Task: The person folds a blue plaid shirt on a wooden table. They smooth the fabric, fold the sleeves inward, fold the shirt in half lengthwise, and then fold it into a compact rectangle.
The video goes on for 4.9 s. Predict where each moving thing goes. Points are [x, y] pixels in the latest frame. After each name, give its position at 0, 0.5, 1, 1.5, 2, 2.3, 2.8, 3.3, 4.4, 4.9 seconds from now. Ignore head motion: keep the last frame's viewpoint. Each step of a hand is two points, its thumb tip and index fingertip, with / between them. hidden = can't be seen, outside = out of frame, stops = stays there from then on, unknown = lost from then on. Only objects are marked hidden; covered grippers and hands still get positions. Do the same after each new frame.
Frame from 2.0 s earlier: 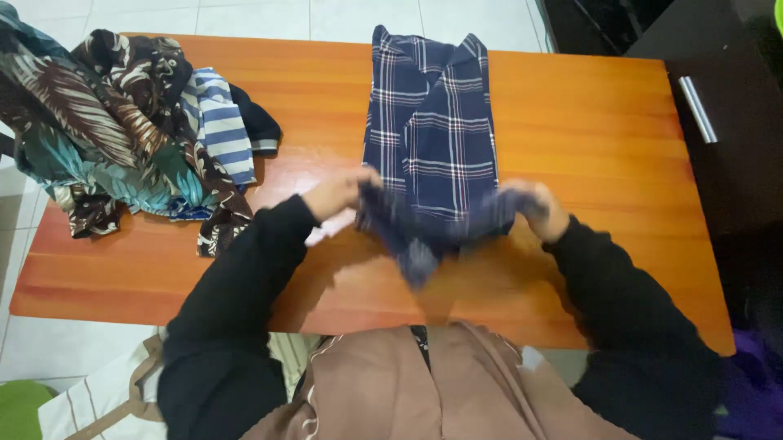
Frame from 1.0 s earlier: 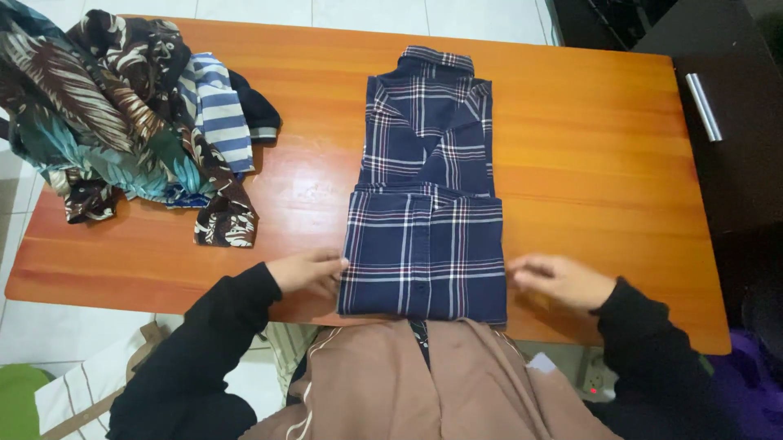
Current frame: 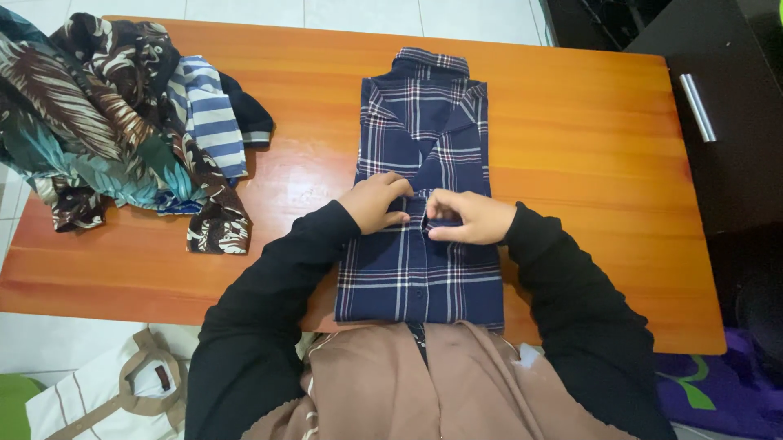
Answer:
blue plaid shirt: [422, 193] [424, 192] [425, 190] [425, 186] [425, 184] [425, 183] [429, 169] [423, 129] [432, 135] [434, 148]
left hand: [408, 218]/[408, 197] [414, 209]/[412, 202] [423, 222]/[418, 190] [415, 267]/[421, 225] [365, 320]/[380, 276] [353, 308]/[352, 296] [344, 221]/[349, 215] [360, 84]/[368, 94] [381, 146]/[368, 102] [384, 161]/[372, 124]
right hand: [433, 237]/[435, 218] [429, 210]/[425, 190] [458, 208]/[458, 186] [425, 267]/[430, 218] [483, 320]/[462, 288] [494, 321]/[480, 299] [526, 243]/[514, 239] [500, 79]/[481, 89] [498, 129]/[504, 121] [489, 139]/[503, 123]

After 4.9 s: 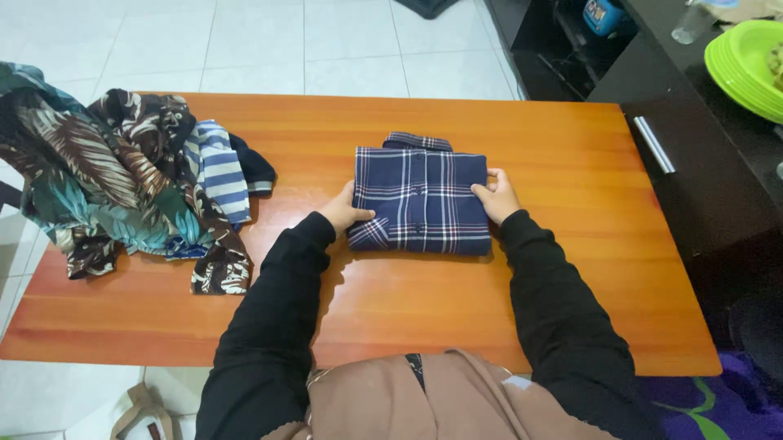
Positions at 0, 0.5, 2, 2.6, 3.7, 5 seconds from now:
blue plaid shirt: [421, 198] [418, 221] stops
left hand: [375, 212]/[363, 179] [375, 230]/[351, 183] [408, 194]/[396, 172] [407, 194]/[391, 172] [418, 203]/[426, 168] [410, 205]/[406, 178]
right hand: [470, 187]/[482, 172] [471, 200]/[501, 169] [431, 190]/[441, 168] [451, 183]/[465, 164] [455, 176]/[480, 142] [423, 204]/[428, 177]

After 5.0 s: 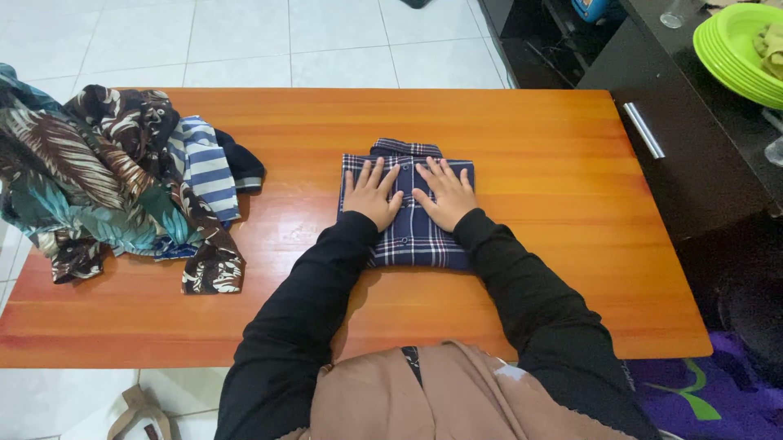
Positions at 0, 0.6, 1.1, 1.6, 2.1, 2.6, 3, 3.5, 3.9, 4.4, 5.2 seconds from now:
blue plaid shirt: [407, 208] [406, 211] [405, 209] [406, 192] [407, 189] [406, 191] [409, 216] [411, 220] stops
left hand: [400, 194]/[395, 168] [353, 165]/[317, 136] [408, 208]/[391, 178] [369, 177]/[364, 153] [391, 190]/[368, 156] [385, 221]/[366, 188] [375, 257]/[363, 220] [410, 206]/[396, 173] [407, 199]/[388, 170] [383, 185]/[371, 163] [378, 186]/[369, 164]
right hand: [413, 193]/[417, 166] [473, 160]/[505, 148] [407, 206]/[413, 177] [436, 167]/[443, 142] [425, 178]/[447, 150] [422, 201]/[438, 173] [442, 233]/[455, 202] [410, 197]/[419, 162] [416, 184]/[438, 154] [436, 175]/[453, 152] [436, 176]/[451, 153]

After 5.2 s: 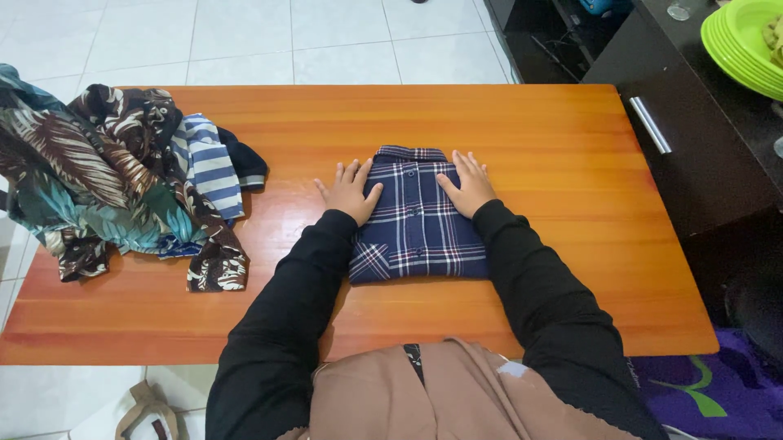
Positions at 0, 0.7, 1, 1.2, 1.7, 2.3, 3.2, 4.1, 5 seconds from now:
left hand: [379, 184]/[370, 162] [379, 184]/[371, 161] [381, 185]/[370, 155] [405, 198]/[400, 160] [403, 199]/[396, 173] [374, 178]/[360, 158] [402, 208]/[395, 177] stops
right hand: [438, 174]/[453, 151] [437, 174]/[452, 151] [442, 171]/[463, 134] [420, 193]/[422, 157] [420, 193]/[425, 163] [450, 166]/[467, 149] [422, 200]/[427, 167] stops

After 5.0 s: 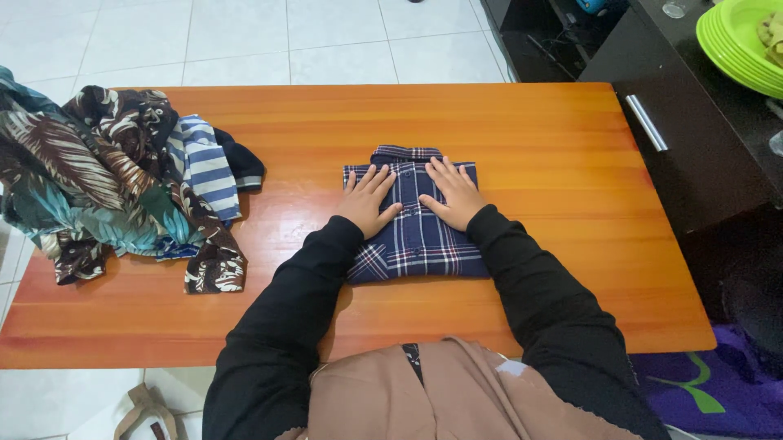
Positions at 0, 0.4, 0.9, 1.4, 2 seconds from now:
right hand: [421, 197]/[425, 165] [421, 198]/[425, 165] [421, 197]/[425, 165] [421, 197]/[426, 165] [429, 179]/[441, 154]

